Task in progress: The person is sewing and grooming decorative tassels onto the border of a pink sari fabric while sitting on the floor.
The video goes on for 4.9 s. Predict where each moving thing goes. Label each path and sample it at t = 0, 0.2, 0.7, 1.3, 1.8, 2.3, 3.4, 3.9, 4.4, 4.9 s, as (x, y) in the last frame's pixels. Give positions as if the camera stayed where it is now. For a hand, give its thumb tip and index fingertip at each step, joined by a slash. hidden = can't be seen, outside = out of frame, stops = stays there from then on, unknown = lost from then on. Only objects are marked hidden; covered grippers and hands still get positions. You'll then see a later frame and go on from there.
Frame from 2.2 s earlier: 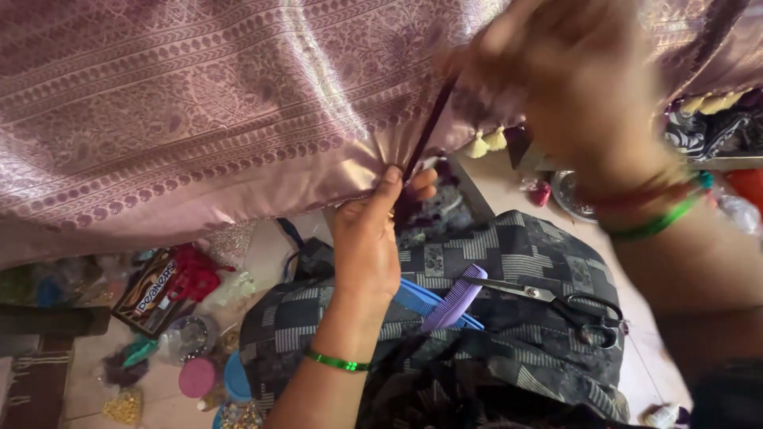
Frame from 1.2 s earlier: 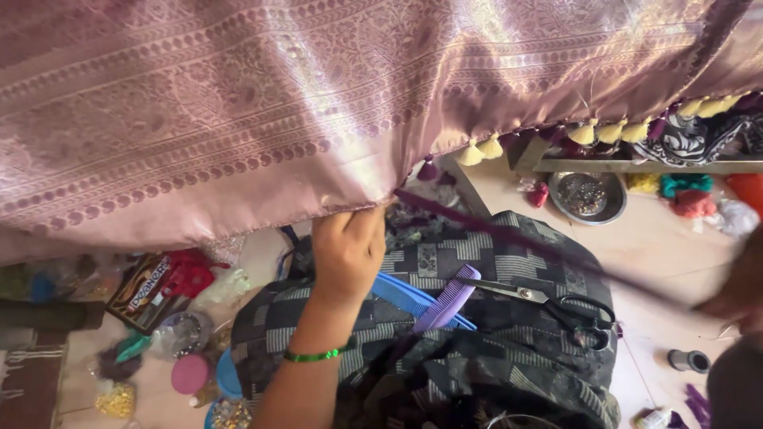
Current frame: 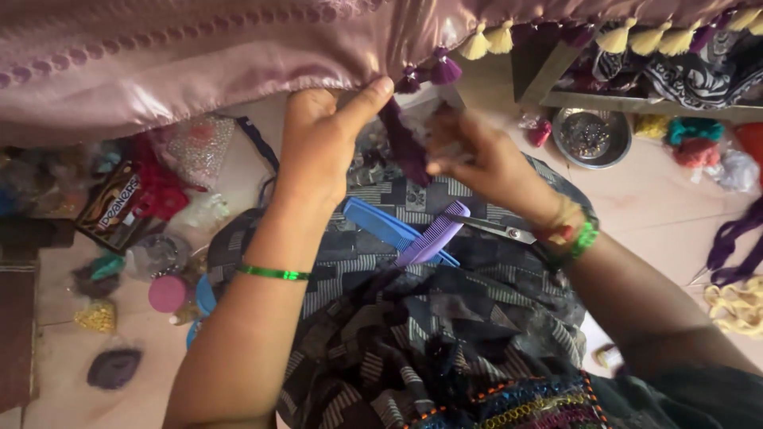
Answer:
purple comb: (434, 235) (434, 235) (420, 245) (462, 171) (472, 74) (471, 127) (413, 264) stops
dark purple thread bundle: (408, 149) (383, 132) (374, 137) (378, 130) (387, 159) (379, 128) (387, 170) (389, 151) (395, 174) (383, 164)
pink patterned sari: (334, 36) (334, 37) (332, 40) (340, 25) outside outside outside outside outside (334, 14)
left hand: (379, 91)/(372, 108) (383, 79)/(373, 95) (375, 78)/(367, 92) (384, 79)/(388, 88) (375, 85)/(386, 97) (375, 85)/(387, 97) (384, 140)/(368, 131) (393, 135)/(391, 130) (390, 127)/(398, 143) (387, 132)/(385, 149)
right hand: (435, 175)/(434, 135) (490, 245)/(490, 208) (445, 258)/(416, 248) (518, 152)/(486, 139) (488, 89)/(470, 74) (487, 103)/(471, 107) (393, 110)/(389, 120) (403, 111)/(394, 103) (400, 152)/(387, 172) (747, 241)/(675, 232)

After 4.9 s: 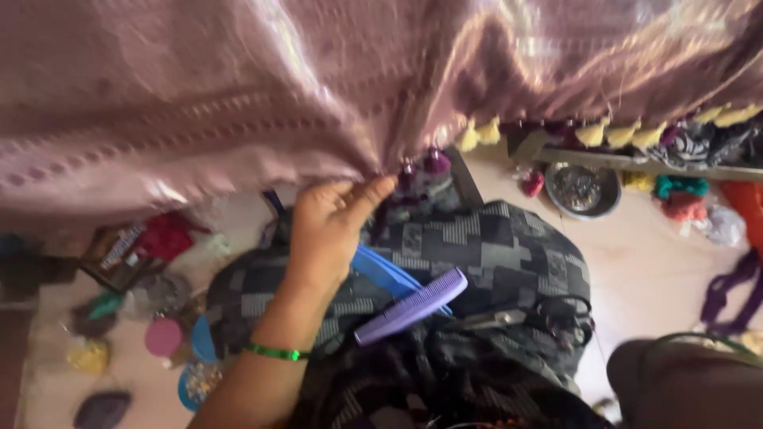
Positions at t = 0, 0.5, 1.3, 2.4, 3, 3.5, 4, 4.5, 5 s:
dark purple thread bundle: (384, 214) (388, 202) (398, 193) (390, 203) hidden hidden (367, 202) (384, 226) hidden
thin gold thread: hidden hidden (372, 205) (365, 223) (363, 213) (363, 166) (378, 165) (398, 182) (397, 181)
pink patterned sari: (340, 81) (322, 98) (321, 84) (310, 84) (317, 80) (300, 66) (306, 66) (331, 74) (323, 61)
left hand: (387, 185)/(386, 201) (394, 166)/(373, 203) (383, 175)/(387, 183) (379, 174)/(390, 180) (393, 191)/(389, 195) (380, 182)/(387, 176) (381, 174)/(376, 168) (382, 191)/(383, 178) (370, 187)/(358, 177)
right hand: (717, 333)/(654, 316) (575, 296)/(564, 308) (587, 218)/(569, 215) (422, 264)/(417, 216) (437, 185)/(433, 184) (359, 158)/(341, 144) (369, 149)/(357, 133) (438, 193)/(425, 186) (353, 163)/(345, 152)

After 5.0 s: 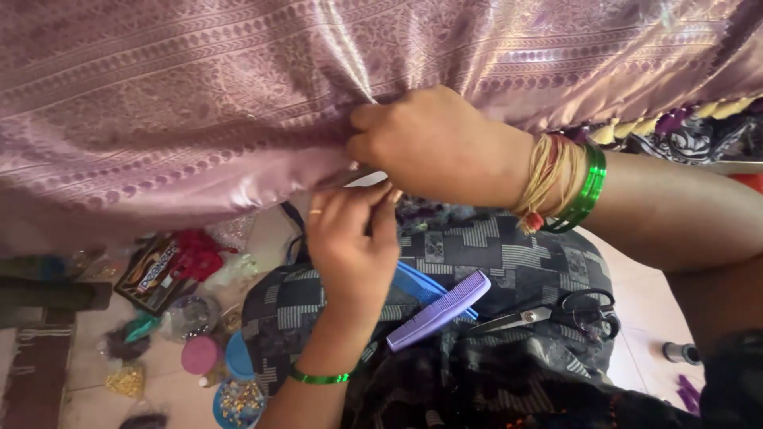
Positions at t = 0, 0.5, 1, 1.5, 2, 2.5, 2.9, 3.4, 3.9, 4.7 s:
pink patterned sari: (361, 77) (375, 83) (365, 77) (387, 77) (377, 84) stops
left hand: (398, 192)/(387, 183) (412, 196)/(413, 183) (404, 195)/(397, 192) (425, 193)/(422, 184) (414, 200)/(400, 198) (397, 194)/(390, 192) (426, 207)/(418, 199) (418, 209)/(417, 202) (415, 209)/(414, 206) (437, 221)/(426, 208)
right hand: (381, 170)/(374, 160) (444, 181)/(436, 171) (397, 172)/(371, 175) (443, 172)/(439, 161) (427, 181)/(426, 181) (427, 186)/(426, 180) (431, 196)/(433, 186) (444, 193)/(424, 174) (443, 201)/(432, 188) (439, 197)/(441, 188)

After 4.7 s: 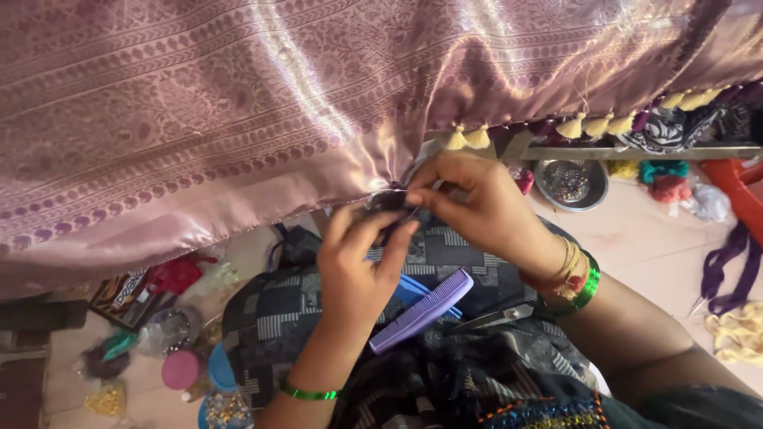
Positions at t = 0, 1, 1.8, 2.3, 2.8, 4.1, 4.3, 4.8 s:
black-handled scissors: (532, 310) (532, 310) (532, 310) (532, 310) (532, 310) (592, 318) (559, 294) (510, 237)
dark purple thread bundle: (392, 210) (411, 219) (394, 237) (392, 236) (390, 236) (398, 188) (391, 178) (388, 187)
thin gold thread: (391, 192) (409, 189) (384, 184) (408, 196) (395, 189) (388, 169) (382, 171) (380, 178)
pink patterned sari: (348, 91) (348, 91) (348, 91) (348, 91) (348, 91) (345, 91) (335, 96) (326, 95)
left hand: (412, 226)/(400, 214) (391, 195)/(387, 202) (386, 202)/(383, 195) (405, 209)/(404, 207) (373, 198)/(368, 204) (377, 180)/(371, 176) (375, 182)/(369, 185) (369, 191)/(364, 196)
right hand: (414, 202)/(416, 193) (443, 199)/(426, 189) (413, 200)/(394, 179) (432, 205)/(421, 190) (426, 196)/(429, 192) (625, 339)/(600, 324) (589, 346)/(580, 331) (541, 286)/(544, 277)

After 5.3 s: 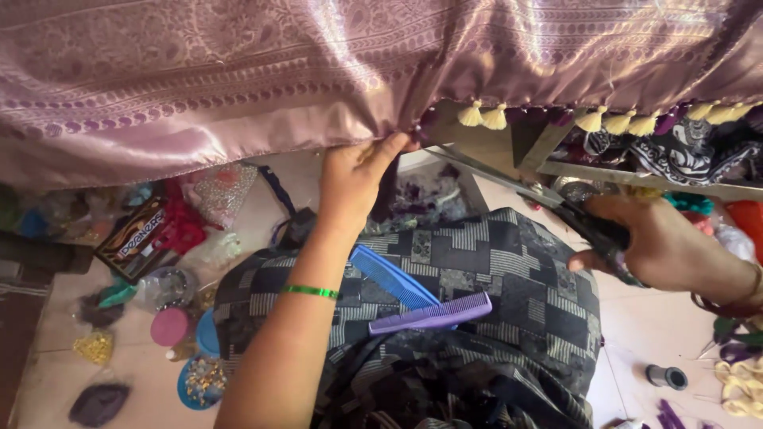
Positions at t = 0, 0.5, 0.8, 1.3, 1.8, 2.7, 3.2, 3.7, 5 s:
black-handled scissors: (558, 204) (498, 163) (490, 164) (545, 259) (537, 265) (522, 277) stops
dark purple thread bundle: (387, 188) (389, 192) (387, 193) (368, 192) (433, 244) (553, 180) (627, 140) (472, 231) hidden
pale yellow thread bundle: (740, 384) (740, 384) (740, 384) (740, 384) (740, 384) (740, 384) (740, 384) (740, 384) outside
pink patterned sari: (352, 64) (352, 72) (352, 74) (351, 67) (351, 67) (362, 103) (276, 118) (347, 94) (347, 94)
left hand: (402, 140)/(409, 140) (393, 161)/(406, 159) (392, 161)/(405, 159) (369, 175)/(378, 175) (441, 202)/(459, 205) (359, 143)/(381, 163) (393, 114)/(405, 119) (475, 262)/(467, 260) (268, 258)/(271, 251)
right hand: (567, 266)/(582, 227) (517, 230)/(528, 180) (531, 210)/(531, 183) (556, 296)/(550, 268) (445, 286)/(439, 277) (677, 116)/(619, 126) (677, 143)/(665, 144) (482, 215)/(479, 208) (705, 339)/(708, 343)

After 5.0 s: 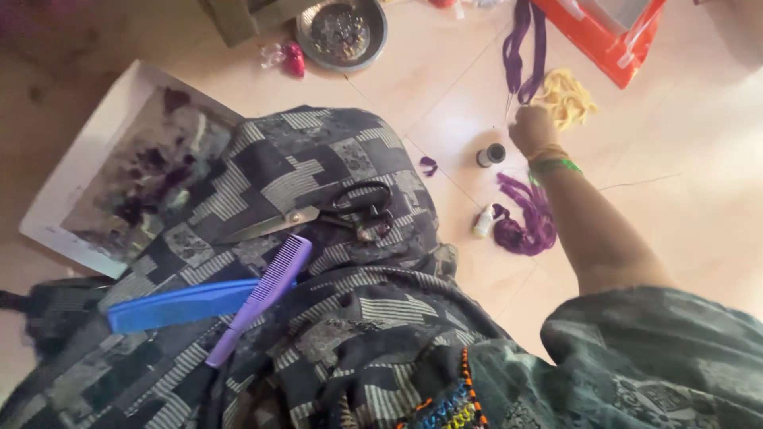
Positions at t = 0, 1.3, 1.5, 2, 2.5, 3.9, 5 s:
purple comb: (260, 299) (260, 299) (265, 300) (318, 236) (495, 75) (439, 86) (397, 108)
pale yellow thread bundle: (558, 101) (272, 252) (103, 340) (288, 209) (370, 151) (351, 180) (352, 180)
left hand: (73, 385)/(70, 374) (181, 303)/(166, 293) (20, 304)/(9, 298) (221, 65)/(212, 58) (334, 179)/(334, 173) (296, 241)/(294, 246) (312, 250)/(309, 251)
right hand: (514, 119)/(517, 120) (222, 270)/(208, 259) (287, 264)/(257, 254) (362, 227)/(341, 213) (484, 132)/(479, 143) (458, 123)/(453, 121) (417, 138)/(426, 142)

